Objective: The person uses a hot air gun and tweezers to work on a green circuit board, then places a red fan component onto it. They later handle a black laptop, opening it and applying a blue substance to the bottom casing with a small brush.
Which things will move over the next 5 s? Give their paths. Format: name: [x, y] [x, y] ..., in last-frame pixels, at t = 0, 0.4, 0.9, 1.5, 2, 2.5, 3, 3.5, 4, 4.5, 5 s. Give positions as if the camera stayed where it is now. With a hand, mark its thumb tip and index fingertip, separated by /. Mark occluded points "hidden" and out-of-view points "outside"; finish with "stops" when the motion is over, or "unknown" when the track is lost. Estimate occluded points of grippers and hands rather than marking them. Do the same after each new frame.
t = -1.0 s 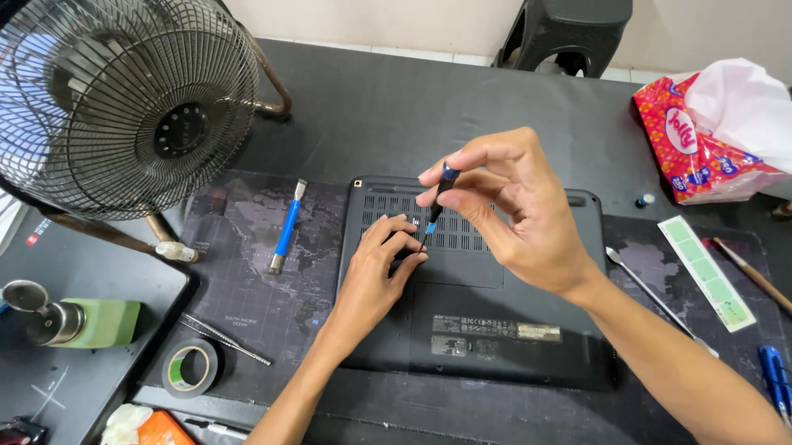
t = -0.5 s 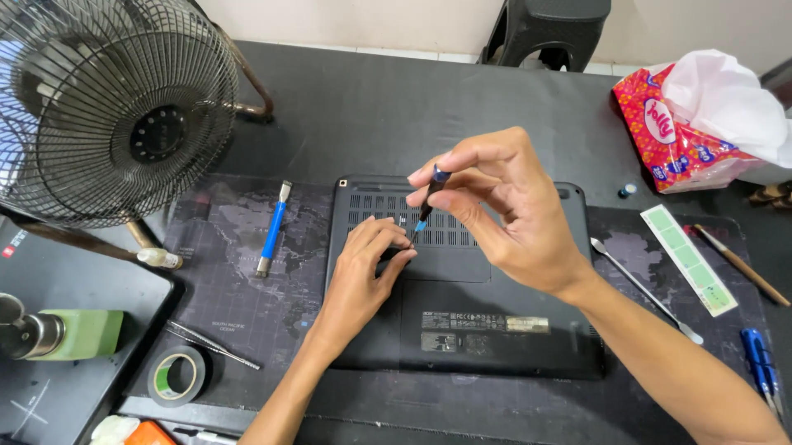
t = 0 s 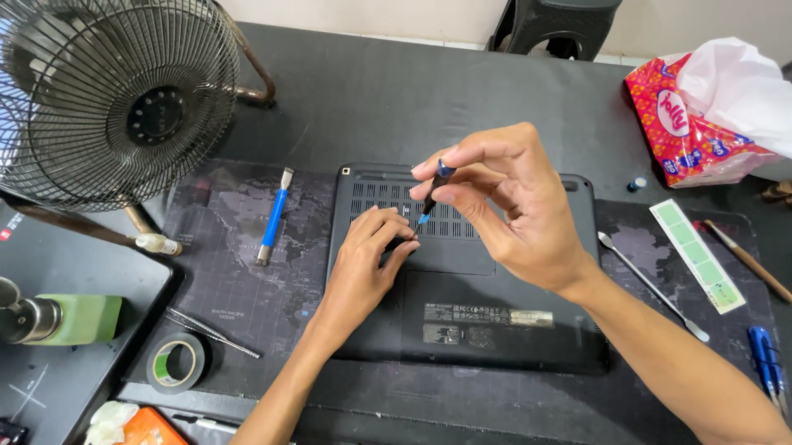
black and blue precision screwdriver: [431, 199] [429, 213] [504, 184] outside outside [680, 119] [724, 220] [724, 294] [698, 314] [689, 309] [699, 319]
left hand: [415, 245]/[408, 233] [416, 248]/[412, 237] [416, 246]/[409, 236] [597, 199]/[599, 188] [618, 177]/[634, 163] [517, 170]/[523, 164] [536, 186]/[517, 175] [581, 279]/[586, 265] [588, 312]/[594, 302] stops
right hand: [449, 193]/[460, 160] [433, 216]/[451, 182] [525, 179]/[546, 138] outside outside [687, 110]/[727, 75] [767, 197]/outside [759, 295]/outside [679, 325]/[764, 304] [714, 321]/[775, 306] [701, 340]/[778, 315]

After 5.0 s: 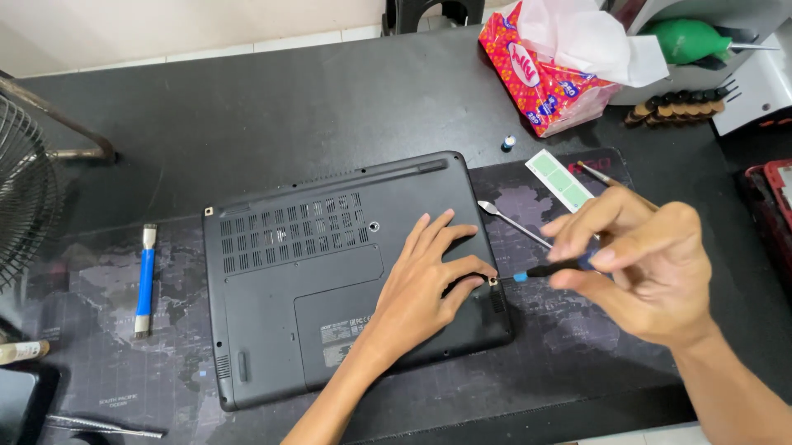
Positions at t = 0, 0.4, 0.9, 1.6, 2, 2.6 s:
black and blue precision screwdriver: [548, 269] [545, 265] [535, 278] [543, 273] [549, 262] [658, 214]
left hand: [480, 283]/[488, 275] [480, 287]/[488, 277] [479, 288]/[490, 276] [480, 289]/[492, 276] [483, 287]/[492, 275] [500, 265]/[494, 254]
right hand: [559, 286]/[600, 249] [574, 270]/[608, 238] [552, 284]/[588, 263] [563, 275]/[598, 246] [565, 269]/[617, 235] [677, 216]/[758, 177]

